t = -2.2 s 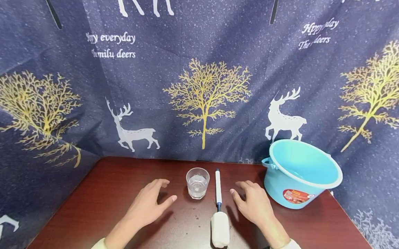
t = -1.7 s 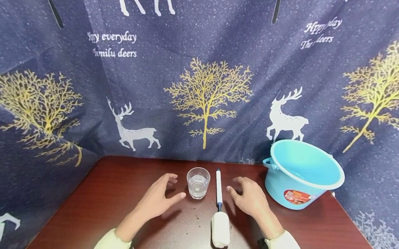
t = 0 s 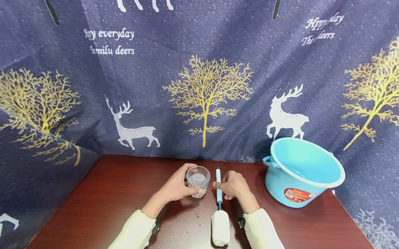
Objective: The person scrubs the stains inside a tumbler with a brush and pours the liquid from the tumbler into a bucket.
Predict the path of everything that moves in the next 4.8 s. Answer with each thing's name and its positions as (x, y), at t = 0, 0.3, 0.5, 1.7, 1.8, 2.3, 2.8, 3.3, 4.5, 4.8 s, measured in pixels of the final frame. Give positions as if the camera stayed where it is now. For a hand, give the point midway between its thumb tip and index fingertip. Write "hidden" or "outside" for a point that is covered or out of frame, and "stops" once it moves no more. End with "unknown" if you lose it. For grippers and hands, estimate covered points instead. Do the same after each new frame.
white sponge cup brush with blue handle: (220, 205) (220, 205) (220, 205) (220, 205) (220, 205) (219, 203) (219, 200) (220, 195) (220, 179) (220, 174)
right hand: (219, 186) (218, 191) (218, 193) (218, 187) (217, 187) (218, 185) (219, 181) (221, 175) (224, 161) (225, 155)

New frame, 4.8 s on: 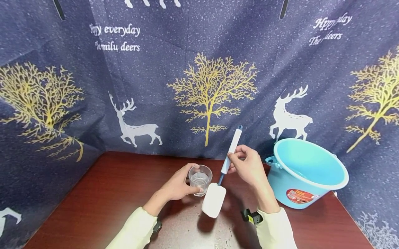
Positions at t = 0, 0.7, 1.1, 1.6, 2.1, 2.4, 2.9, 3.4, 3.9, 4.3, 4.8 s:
white sponge cup brush with blue handle: (223, 174) (222, 155) (219, 150) (213, 152) (210, 154) (209, 155) (208, 156) (207, 157) (205, 160) (204, 162) (204, 163)
right hand: (229, 155) (230, 141) (226, 137) (215, 141) (211, 144) (210, 144) (208, 145) (207, 147) (205, 150) (205, 154) (204, 155)

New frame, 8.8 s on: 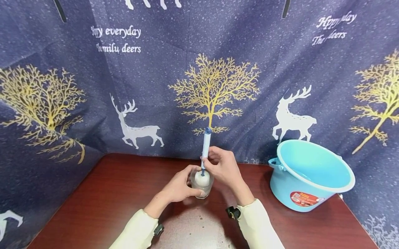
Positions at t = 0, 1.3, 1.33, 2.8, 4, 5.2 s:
right hand: (201, 158) (202, 154) (202, 154) (204, 150) (203, 150) (204, 145)

